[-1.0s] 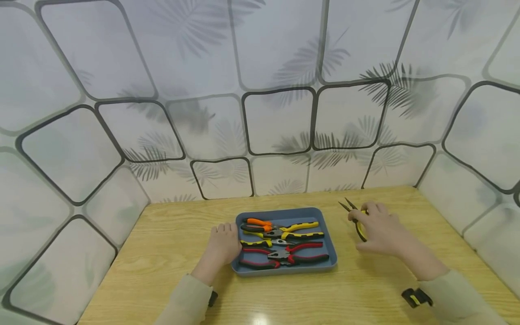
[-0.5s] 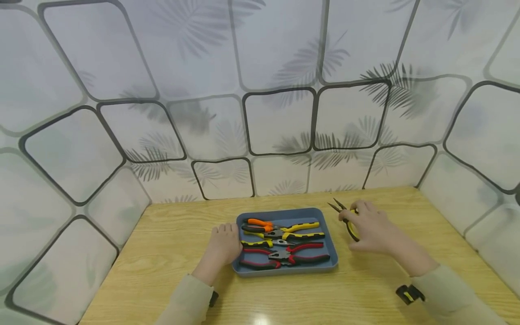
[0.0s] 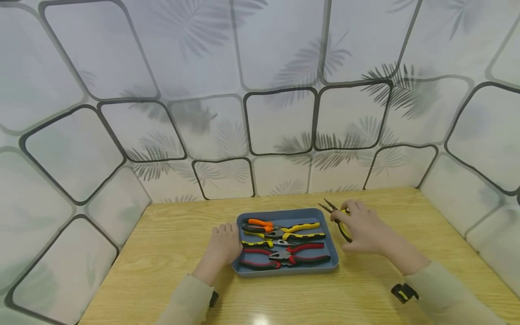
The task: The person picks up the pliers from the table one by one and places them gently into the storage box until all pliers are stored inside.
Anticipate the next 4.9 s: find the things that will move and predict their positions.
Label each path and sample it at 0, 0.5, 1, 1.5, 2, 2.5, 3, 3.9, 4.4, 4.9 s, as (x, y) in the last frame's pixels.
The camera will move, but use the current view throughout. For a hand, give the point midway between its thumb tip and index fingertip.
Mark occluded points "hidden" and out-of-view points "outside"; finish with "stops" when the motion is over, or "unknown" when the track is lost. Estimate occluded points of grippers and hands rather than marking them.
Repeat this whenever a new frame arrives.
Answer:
yellow and black needle-nose pliers: (340, 219) (334, 221) (324, 226) (316, 229) (309, 230) (302, 230) (297, 229) (290, 226) stops
right hand: (337, 231) (329, 233) (322, 236) (316, 239) (312, 241) (304, 242) (300, 241) (293, 238) stops

